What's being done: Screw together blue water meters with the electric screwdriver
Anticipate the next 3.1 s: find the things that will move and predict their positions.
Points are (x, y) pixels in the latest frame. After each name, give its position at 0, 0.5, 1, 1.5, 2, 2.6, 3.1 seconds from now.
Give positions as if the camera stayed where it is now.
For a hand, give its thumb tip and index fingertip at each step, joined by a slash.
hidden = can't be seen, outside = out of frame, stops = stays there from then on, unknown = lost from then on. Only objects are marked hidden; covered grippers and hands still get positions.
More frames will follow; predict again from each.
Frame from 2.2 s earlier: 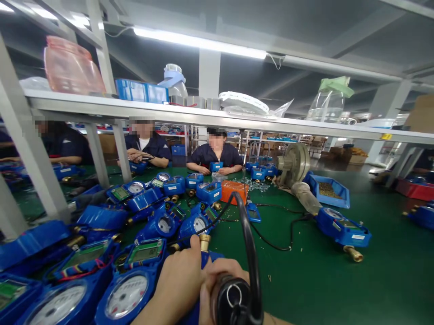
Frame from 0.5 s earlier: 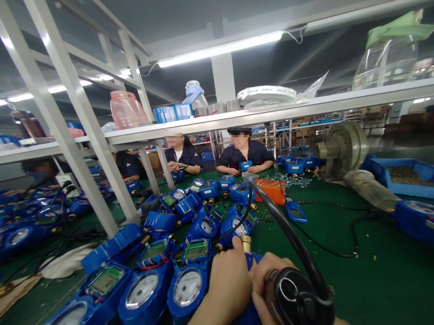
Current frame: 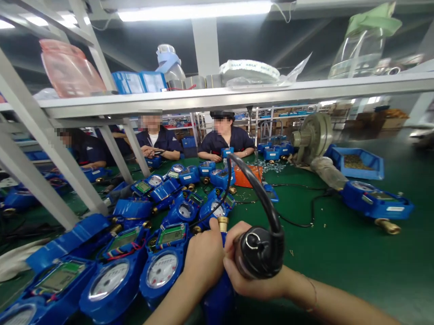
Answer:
black electric screwdriver: (256, 253) (298, 202) (269, 214) (267, 218) stops
blue water meter: (218, 280) (224, 276) (226, 272) (222, 280) (221, 280) (230, 282) (239, 263)
left hand: (223, 238)/(218, 232) (225, 235)/(217, 231) (225, 233)/(218, 231) (226, 234)/(216, 232) (233, 240)/(223, 230) (241, 244)/(233, 229) (237, 288)/(223, 239)
right hand: (232, 268)/(231, 251) (263, 213)/(266, 200) (259, 197)/(262, 202) (260, 208)/(262, 199) (253, 259)/(240, 235) (264, 300)/(243, 234) (256, 234)/(251, 244)

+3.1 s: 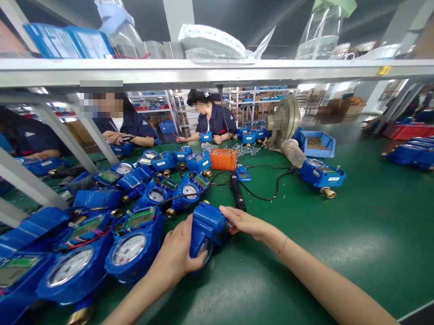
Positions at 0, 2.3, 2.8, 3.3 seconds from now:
blue water meter: (205, 233) hidden (195, 231) (195, 230)
blue meter display cover: (221, 229) hidden (190, 178) (162, 209)

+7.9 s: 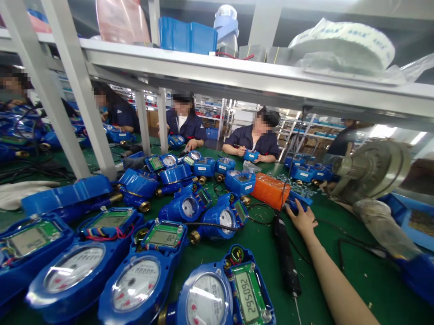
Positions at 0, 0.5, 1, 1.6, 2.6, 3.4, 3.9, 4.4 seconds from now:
black electric screwdriver: (286, 255) (286, 255) (283, 255) (379, 273) hidden hidden (345, 268) hidden
blue water meter: (222, 296) (222, 296) (222, 296) (225, 312) outside hidden hidden outside
right hand: (286, 206)/(296, 199) (304, 210)/(303, 209) (275, 243)/(284, 247) (375, 243)/(347, 227) unknown

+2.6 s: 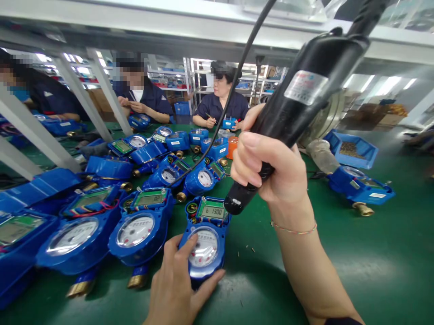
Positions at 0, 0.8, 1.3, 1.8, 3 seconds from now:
black electric screwdriver: (288, 117) (236, 137) (234, 142) (244, 117) (96, 125)
blue water meter: (205, 239) hidden hidden (224, 247) (229, 250)
right hand: (242, 137)/(255, 131) (201, 146)/(214, 145) (199, 149)/(208, 142) (218, 138)/(224, 126) (91, 163)/(115, 150)

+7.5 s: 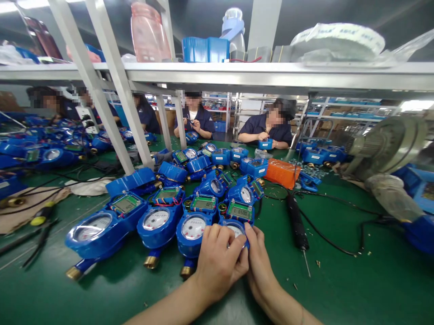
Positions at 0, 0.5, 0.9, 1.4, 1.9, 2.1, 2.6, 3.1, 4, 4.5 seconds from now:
black electric screwdriver: (297, 223) (297, 223) (297, 223) (297, 223) (299, 222) (311, 218) (327, 220) (325, 220) (359, 208) (346, 217)
left hand: (243, 246)/(246, 241) (244, 248)/(245, 239) (243, 248)/(246, 239) (242, 252)/(248, 244) (257, 289)/(268, 288) (262, 298)/(273, 294) (257, 292)/(268, 291) outside (391, 254)/(389, 239) (303, 213)/(299, 205)
right hand: (249, 225)/(248, 225) (252, 256)/(253, 234) outside/(233, 307) (264, 244)/(260, 227) (302, 243)/(305, 220) (317, 236)/(322, 217) (344, 235)/(342, 226) (347, 255)/(340, 246) (373, 235)/(369, 228) (354, 235)/(352, 231)

